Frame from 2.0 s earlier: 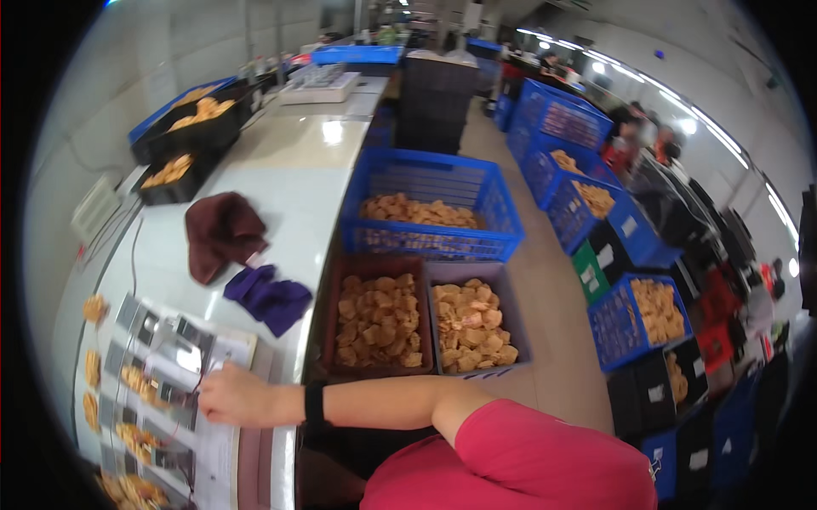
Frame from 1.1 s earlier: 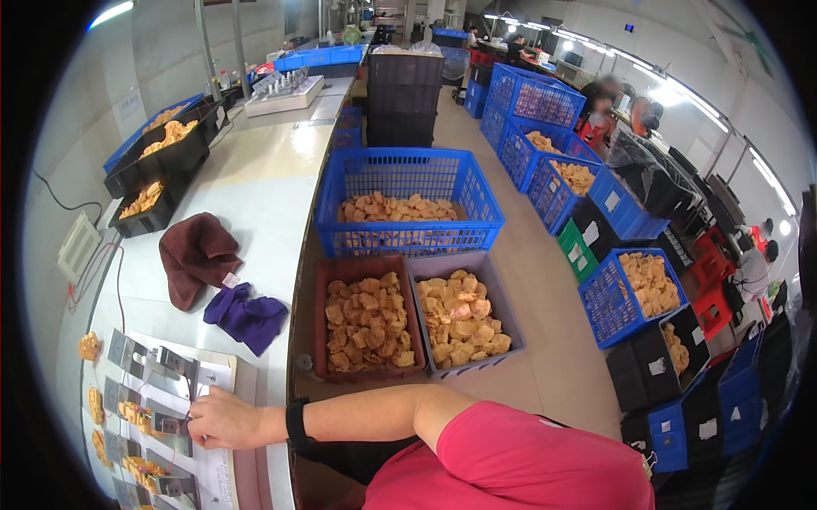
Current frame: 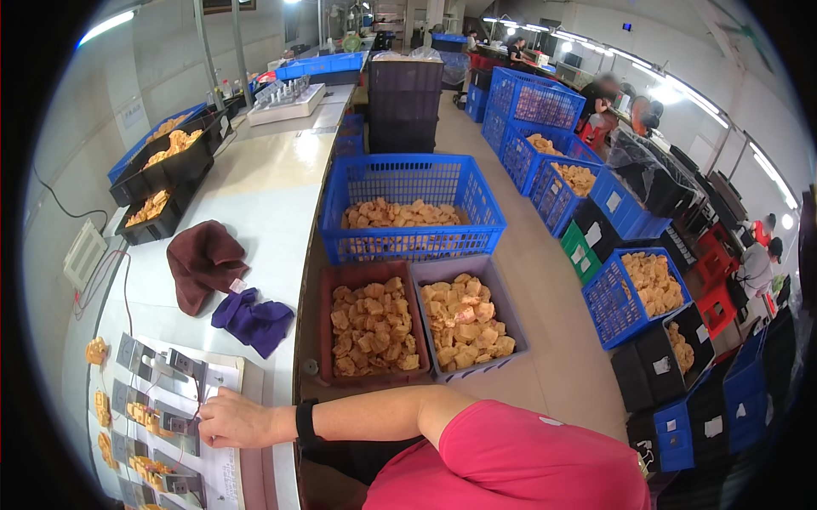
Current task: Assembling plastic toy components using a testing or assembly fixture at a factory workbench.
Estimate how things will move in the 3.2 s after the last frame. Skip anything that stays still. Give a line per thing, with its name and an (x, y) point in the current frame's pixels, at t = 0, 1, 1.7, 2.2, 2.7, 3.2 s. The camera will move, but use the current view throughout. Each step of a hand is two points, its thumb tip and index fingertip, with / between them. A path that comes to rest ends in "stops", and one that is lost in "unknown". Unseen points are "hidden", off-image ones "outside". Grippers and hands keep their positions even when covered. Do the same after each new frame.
right hand: (217, 444)/(219, 443) (216, 446)/(219, 444) (218, 444)/(221, 441) (229, 430)/(228, 425) (239, 411)/(231, 406) unknown

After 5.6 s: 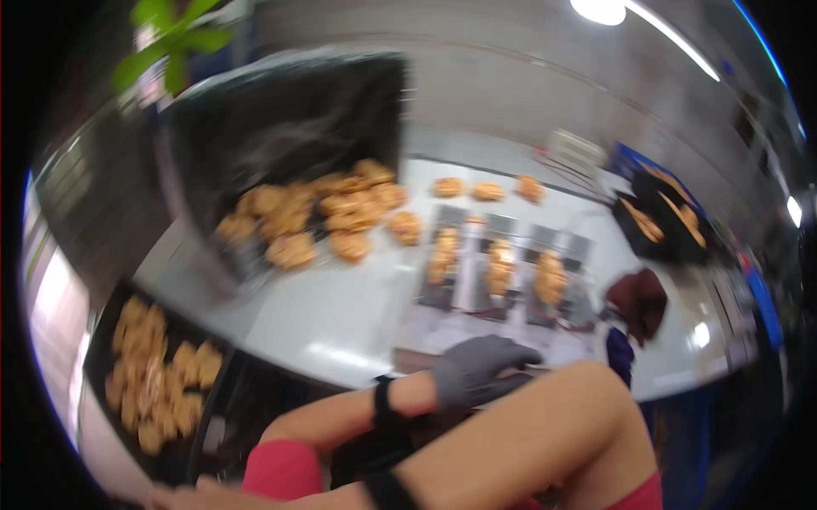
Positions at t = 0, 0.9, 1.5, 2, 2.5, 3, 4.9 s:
tan plastic toy gearbox: (550, 277) (550, 277) (550, 277) (550, 277) (550, 277) (550, 277) (574, 258)
left hand: (526, 382)/(535, 360) (465, 349)/(471, 333) (408, 339)/(408, 321) (426, 351)/(428, 329) (426, 354)/(426, 333) (413, 340)/(413, 329) (550, 252)/(584, 246)

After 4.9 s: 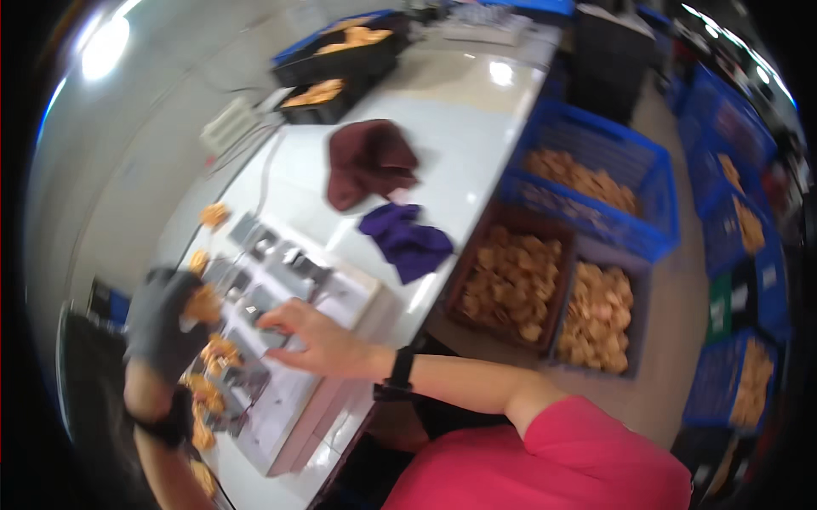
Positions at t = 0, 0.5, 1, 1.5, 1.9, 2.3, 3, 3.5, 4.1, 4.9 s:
tan plastic toy gearbox: (202, 305) (502, 322) (489, 314) hidden hidden hidden hidden hidden hidden hidden
left hand: (196, 321)/(196, 283) (363, 441)/(345, 397) (281, 475)/(254, 449) (258, 467)/(241, 459) (273, 439)/(257, 428) (277, 439)/(261, 430) (278, 443)/(264, 433) stops
right hand: (275, 357)/(265, 326) (498, 317)/(493, 313) (486, 291)/(482, 292) (363, 423)/(354, 415) (293, 389)/(288, 384) (292, 389)/(289, 385) (292, 392)/(286, 388) (293, 393)/(287, 388) stops

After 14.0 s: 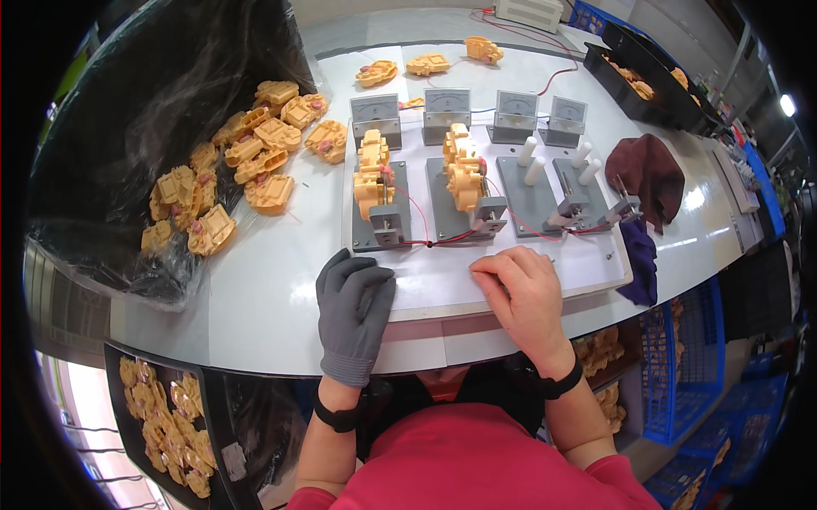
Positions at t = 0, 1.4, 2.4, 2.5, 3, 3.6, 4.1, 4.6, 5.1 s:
tan plastic toy gearbox: (462, 168) (462, 168) (462, 168) (462, 168) (462, 168) (462, 168) (500, 269) (528, 366) (610, 411)
left hand: (389, 288)/(383, 275) (387, 290)/(382, 277) (380, 289)/(376, 278) (381, 289)/(377, 277) (380, 289)/(376, 278) (406, 199)/(442, 149) (432, 192)/(448, 185) (500, 389)/(546, 343) (352, 360)/(352, 327)

